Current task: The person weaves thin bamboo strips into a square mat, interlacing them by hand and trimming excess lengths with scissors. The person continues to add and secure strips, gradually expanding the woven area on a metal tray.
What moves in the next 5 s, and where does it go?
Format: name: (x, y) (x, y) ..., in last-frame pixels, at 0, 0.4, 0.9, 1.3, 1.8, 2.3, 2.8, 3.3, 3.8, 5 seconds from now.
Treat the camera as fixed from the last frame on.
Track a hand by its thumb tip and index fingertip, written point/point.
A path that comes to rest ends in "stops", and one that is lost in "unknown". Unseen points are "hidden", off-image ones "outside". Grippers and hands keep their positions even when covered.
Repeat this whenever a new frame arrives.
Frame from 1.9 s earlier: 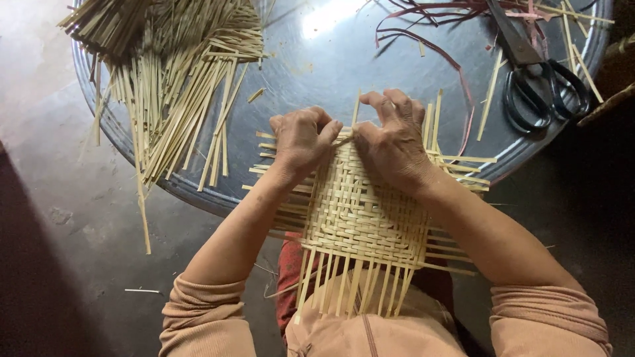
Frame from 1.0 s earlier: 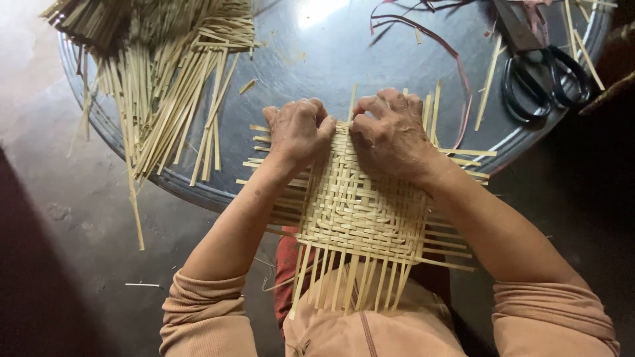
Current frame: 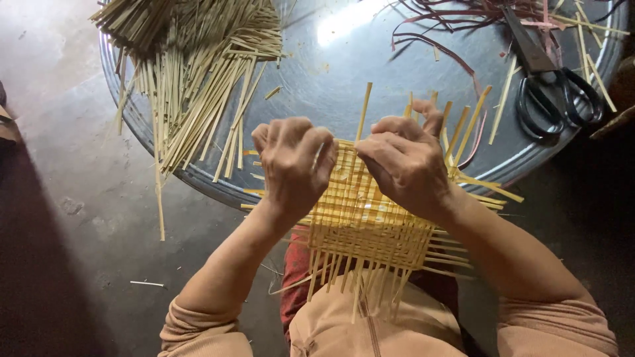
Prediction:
square woven bamboo mat: (371, 206) (374, 216) (375, 223) (375, 227) (378, 213) (357, 130) (353, 163) (346, 159) (333, 180) (309, 171)
left hand: (325, 139)/(327, 145) (348, 163)/(354, 149) (349, 169)/(353, 169) (348, 173)/(351, 179) (335, 171)/(351, 179) (386, 192)/(393, 182) (370, 238)/(372, 226) (359, 273)/(351, 257) (339, 254)/(346, 239) (341, 232)/(341, 228)
right hand: (357, 149)/(356, 150) (364, 167)/(358, 171) (364, 172)/(356, 179) (360, 182)/(355, 185) (380, 173)/(376, 172) (425, 184)/(430, 184) (383, 241)/(380, 230) (362, 227)/(366, 223) (359, 261)/(362, 262) (359, 237)/(363, 244)

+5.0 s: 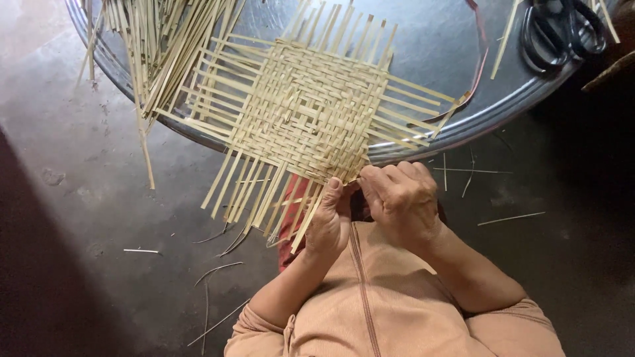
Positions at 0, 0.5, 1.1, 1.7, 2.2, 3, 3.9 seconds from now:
square woven bamboo mat: (309, 111) (298, 109) (294, 112) (304, 108) (301, 107) (293, 111) (296, 119)
left hand: (342, 178)/(342, 174) (345, 179)/(342, 173) (338, 176)/(332, 166) (344, 169)/(341, 166) (337, 176)/(341, 164) (332, 174)/(339, 167) (331, 184)/(325, 176)
right hand: (363, 178)/(367, 185) (356, 177)/(361, 184) (359, 176)/(360, 181) (354, 177)/(359, 182) (355, 176)/(354, 180) (347, 174)/(350, 178) (340, 190)/(342, 185)

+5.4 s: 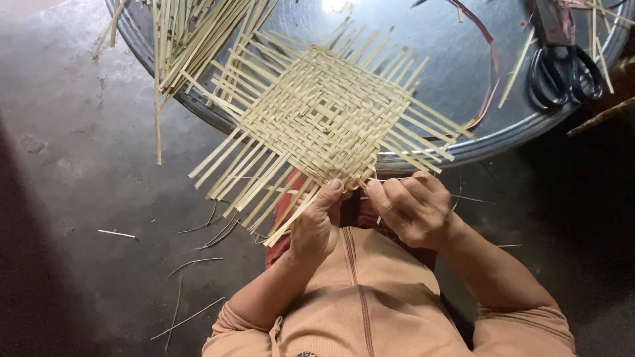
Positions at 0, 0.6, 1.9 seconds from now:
square woven bamboo mat: (324, 114) (325, 118) (357, 128)
left hand: (344, 182)/(338, 170) (361, 184)/(348, 169) (347, 194)/(357, 182)
right hand: (370, 194)/(369, 188) (375, 187)/(368, 185) (361, 179)/(369, 190)

